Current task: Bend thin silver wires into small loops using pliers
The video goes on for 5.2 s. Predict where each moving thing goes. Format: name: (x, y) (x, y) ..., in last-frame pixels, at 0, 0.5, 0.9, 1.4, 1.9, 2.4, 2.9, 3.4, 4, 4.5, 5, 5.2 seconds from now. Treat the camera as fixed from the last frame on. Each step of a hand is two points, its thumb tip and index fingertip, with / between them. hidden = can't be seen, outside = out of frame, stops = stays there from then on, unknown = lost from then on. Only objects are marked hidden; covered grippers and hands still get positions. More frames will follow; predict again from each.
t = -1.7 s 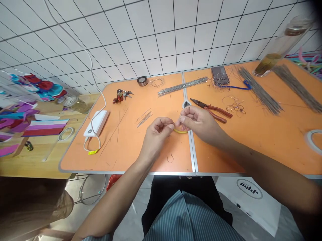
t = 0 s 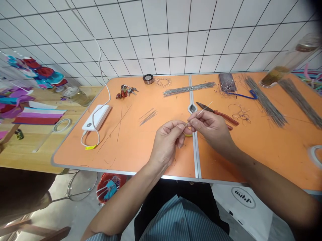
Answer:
yellow-handled pliers: (187, 131) (187, 131) (187, 131) (187, 131) (187, 131) (187, 131) (187, 131) (187, 131) (187, 131) (187, 131) (178, 128) (176, 129)
thin silver wire: (195, 116) (192, 121) (194, 119) (187, 125) (180, 124) (176, 127) (179, 128) (182, 126) (180, 127) (180, 127) (173, 129) (164, 128)
left hand: (187, 124)/(186, 129) (186, 126)/(187, 131) (185, 126)/(187, 130) (183, 126)/(183, 131) (175, 119)/(172, 123) (175, 120)/(172, 122) (181, 126)/(180, 131) (180, 128)/(184, 127) (176, 131)/(183, 133) (176, 131)/(181, 134) (170, 129)/(175, 131) (163, 127)/(166, 127)
right hand: (187, 119)/(190, 123) (187, 120)/(192, 127) (187, 121)/(190, 126) (188, 122)/(191, 125) (186, 125)/(186, 126) (178, 128)/(179, 134) (181, 125)/(181, 126) (181, 125)/(185, 129) (182, 127)/(185, 132) (181, 126)/(186, 132) (183, 130)/(181, 125) (183, 135)/(181, 129)

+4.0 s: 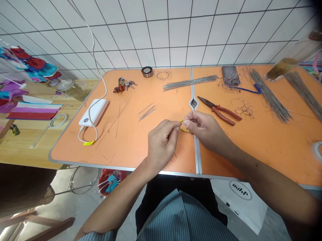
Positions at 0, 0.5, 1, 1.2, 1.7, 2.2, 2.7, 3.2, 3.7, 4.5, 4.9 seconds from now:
yellow-handled pliers: (183, 126) (183, 126) (179, 123) (177, 124) (178, 125) (181, 113) (147, 95) (167, 99) (159, 95) (161, 101) (164, 99)
thin silver wire: (182, 123) (181, 122) (175, 125) (165, 123) (154, 123) hidden hidden hidden hidden hidden hidden
left hand: (178, 127)/(185, 128) (177, 127)/(182, 130) (171, 125)/(176, 126) (163, 123)/(166, 122) (153, 122)/(153, 122) (163, 116)/(160, 116) (140, 86)/(138, 88) (162, 89)/(160, 90) (154, 86)/(152, 87) (160, 92)/(159, 91) (161, 91)/(159, 92)
right hand: (183, 122)/(187, 127) (183, 122)/(187, 127) (184, 126)/(182, 120) (184, 131)/(182, 125) (184, 127)/(182, 124) (183, 118)/(181, 117) (177, 132)/(172, 132) (174, 135)/(173, 141) (177, 131)/(176, 132) (173, 174)/(173, 177) (154, 198)/(156, 200)

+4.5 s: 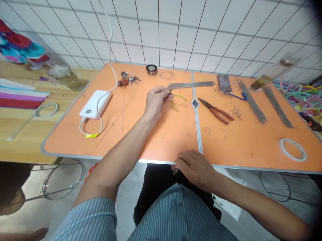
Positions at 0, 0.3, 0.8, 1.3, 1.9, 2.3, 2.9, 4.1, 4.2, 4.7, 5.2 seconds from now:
yellow-handled pliers: (174, 98) (176, 97) (182, 101) (199, 100) (198, 106) stops
left hand: (171, 89)/(170, 89) (173, 89)/(170, 89) (176, 93)/(173, 93) (195, 90)/(191, 92) (189, 95)/(187, 97) (185, 96)/(188, 96) (181, 95)/(188, 96) (184, 94)/(190, 97) (184, 95)/(189, 97) (186, 93)/(188, 94) (187, 93)/(187, 98)
right hand: (179, 163)/(179, 166) (162, 185)/(164, 187) (189, 106)/(187, 97) (190, 112)/(187, 113) (198, 104)/(191, 114) (198, 105)/(197, 114) (195, 106)/(196, 112) stops

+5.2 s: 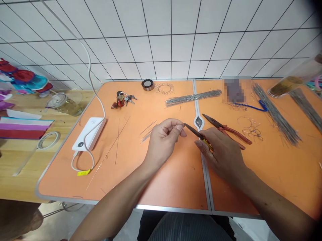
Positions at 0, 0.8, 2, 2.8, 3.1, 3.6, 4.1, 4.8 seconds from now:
yellow-handled pliers: (201, 137) (200, 137) (202, 139) (202, 141) (204, 138) (207, 130) (203, 132) (202, 135)
thin silver wire: (184, 125) (183, 125) (184, 128) (182, 133) (183, 129) (183, 127) (182, 126) (184, 122)
left hand: (182, 124)/(184, 129) (184, 125)/(183, 129) (184, 128)/(185, 133) (183, 134)/(182, 140) (179, 131)/(181, 135) (182, 129)/(181, 133) (179, 129)/(180, 131) (177, 129)/(187, 125)
right hand: (197, 140)/(199, 140) (197, 140)/(198, 139) (200, 140)/(201, 145) (201, 141)/(210, 148) (202, 137)/(210, 145) (203, 133)/(207, 140) (200, 134)/(201, 138) (198, 138)/(200, 140)

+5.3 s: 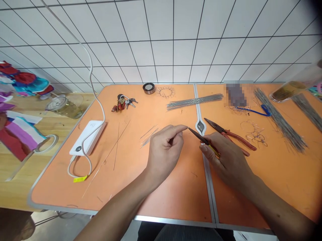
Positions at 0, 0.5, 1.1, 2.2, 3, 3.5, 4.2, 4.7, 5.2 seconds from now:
left hand: (179, 134)/(191, 130) (178, 136)/(191, 131) (180, 135)/(192, 132) (180, 133)/(190, 132) (179, 134)/(189, 132) (179, 133)/(189, 132) (179, 133)/(190, 133) (180, 134)/(190, 134) (180, 134)/(186, 138)

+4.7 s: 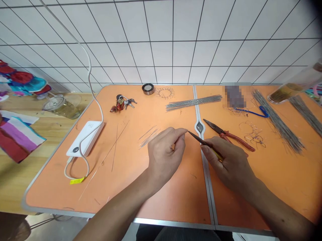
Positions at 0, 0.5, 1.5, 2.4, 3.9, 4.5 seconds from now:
left hand: (179, 135)/(189, 135) (179, 135)/(185, 139) (176, 131)/(183, 132) (178, 133)/(185, 137) (178, 137)/(185, 141) (176, 137)/(185, 140)
right hand: (204, 146)/(206, 153) (204, 147)/(203, 154) (203, 146)/(202, 148) (202, 147)/(201, 148) (205, 150)/(204, 155) (203, 148)/(203, 151)

